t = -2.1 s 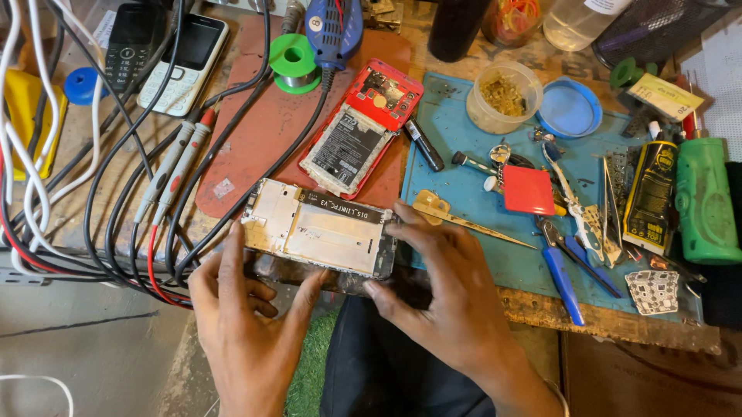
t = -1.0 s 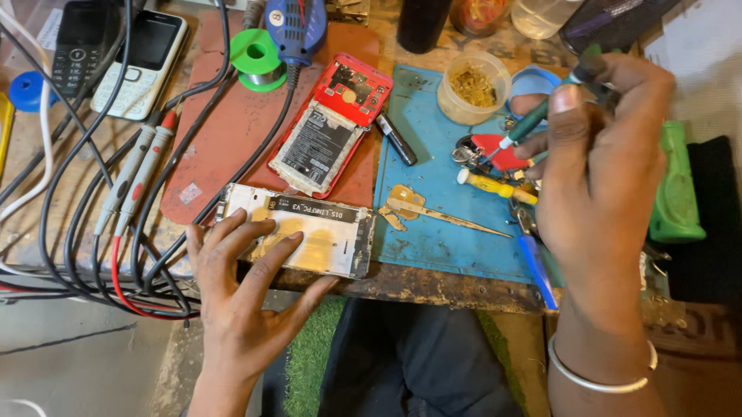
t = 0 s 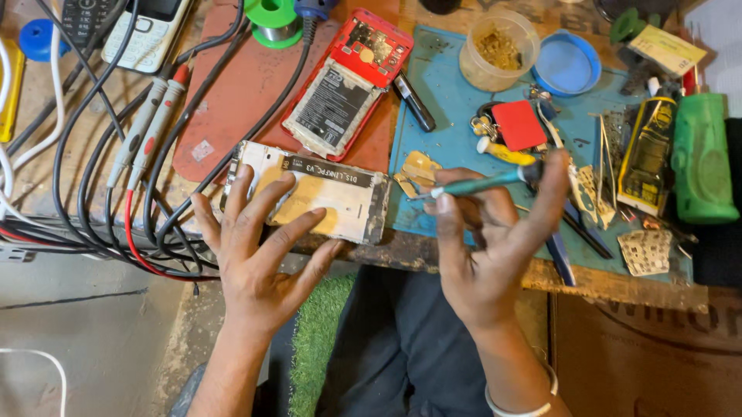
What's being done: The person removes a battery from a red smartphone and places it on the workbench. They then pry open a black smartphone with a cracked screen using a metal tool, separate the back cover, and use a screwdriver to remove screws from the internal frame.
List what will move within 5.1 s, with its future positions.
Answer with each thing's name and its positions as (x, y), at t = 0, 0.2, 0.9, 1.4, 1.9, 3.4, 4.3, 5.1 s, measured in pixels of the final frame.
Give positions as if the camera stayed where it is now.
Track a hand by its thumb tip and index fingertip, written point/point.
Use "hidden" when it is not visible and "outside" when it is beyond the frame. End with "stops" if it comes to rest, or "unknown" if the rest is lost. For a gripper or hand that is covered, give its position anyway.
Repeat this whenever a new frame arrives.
opened smartphone with exposed silver internal frame: (307, 193) (304, 188) (303, 180) (301, 179) (295, 181) (297, 182) (294, 186) (293, 187)
green precision screwdriver: (481, 184) (495, 171) (559, 134) (380, 116) (389, 100) (398, 109) (343, 118) (295, 159)
left hand: (333, 241)/(317, 215) (331, 235)/(318, 210) (336, 229)/(324, 197) (368, 240)/(349, 204) (360, 241)/(343, 208) stops
right hand: (444, 199)/(555, 166) (463, 187)/(591, 160) (525, 141)/(534, 137) (370, 161)/(399, 133) (369, 149)/(398, 130) (378, 154)/(409, 128) (364, 170)/(375, 129) (357, 169)/(348, 135)

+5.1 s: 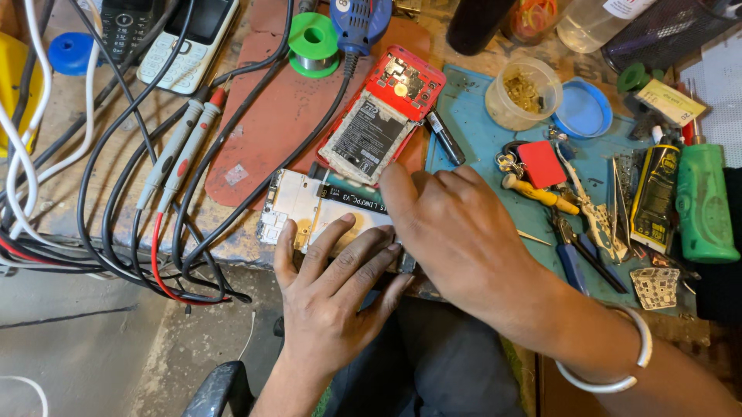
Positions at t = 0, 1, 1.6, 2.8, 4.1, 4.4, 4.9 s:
opened smartphone with exposed silver internal frame: (342, 221) (347, 214) (349, 212) (343, 211) (353, 208) (365, 209) (367, 215)
green precision screwdriver: (359, 199) (566, 145) (559, 172) (487, 180) (482, 185) (487, 187) (477, 183)
left hand: (404, 278)/(392, 248) (407, 272)/(395, 244) (413, 278)/(378, 232) (416, 289)/(369, 267) (424, 271)/(404, 257) (433, 260)/(414, 253) (427, 276)/(421, 265)
right hand: (409, 208)/(406, 177) (523, 174)/(549, 170) (527, 191)/(526, 187) (461, 200)/(532, 161) (461, 214)/(529, 183) (475, 211)/(531, 179) (443, 205)/(511, 167)

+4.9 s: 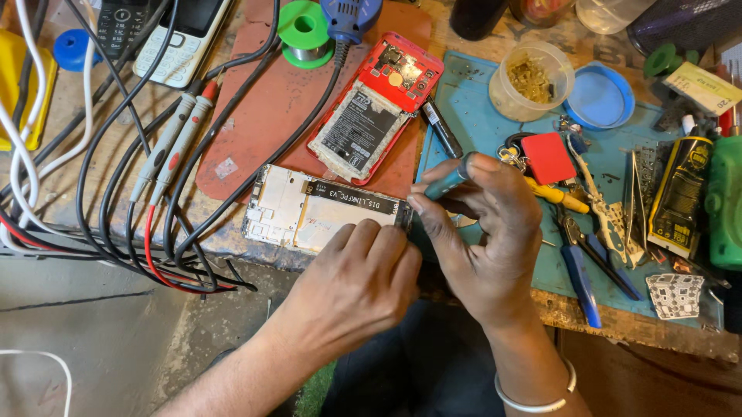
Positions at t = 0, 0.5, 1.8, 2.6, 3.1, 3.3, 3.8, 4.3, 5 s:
opened smartphone with exposed silver internal frame: (328, 214) (333, 218) (319, 216) (314, 218) stops
green precision screwdriver: (446, 183) (453, 183) (459, 177) (461, 183) (451, 187) (451, 183) (469, 185) (467, 183) (554, 159)
left hand: (401, 278)/(393, 266) (378, 342)/(366, 332) (391, 293)/(372, 260) (395, 296)/(369, 258) (365, 257)/(371, 246) (363, 257)/(368, 243) (361, 261)/(367, 243) stops
right hand: (417, 204)/(475, 166) (417, 206)/(488, 161) (434, 192)/(512, 149) (435, 200)/(522, 175) (428, 198)/(500, 178) (433, 196)/(506, 174) (450, 203)/(535, 180) (460, 205)/(547, 176) (517, 188)/(588, 157)

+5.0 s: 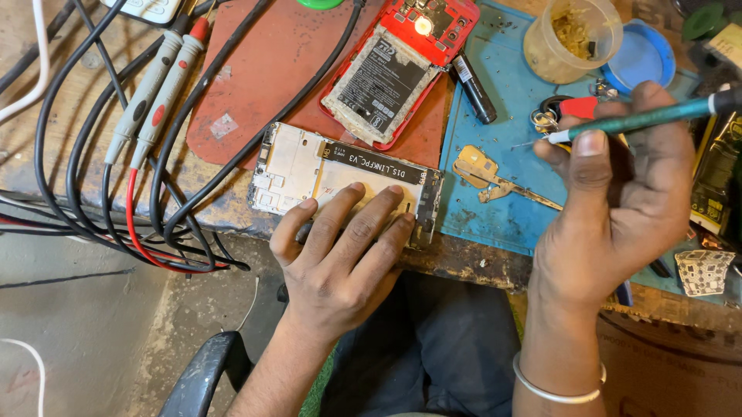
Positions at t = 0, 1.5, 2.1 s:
green precision screwdriver: (635, 120) (531, 193) (521, 179)
right hand: (588, 154)/(675, 118) (500, 209)/(605, 196) (485, 195)/(583, 170)

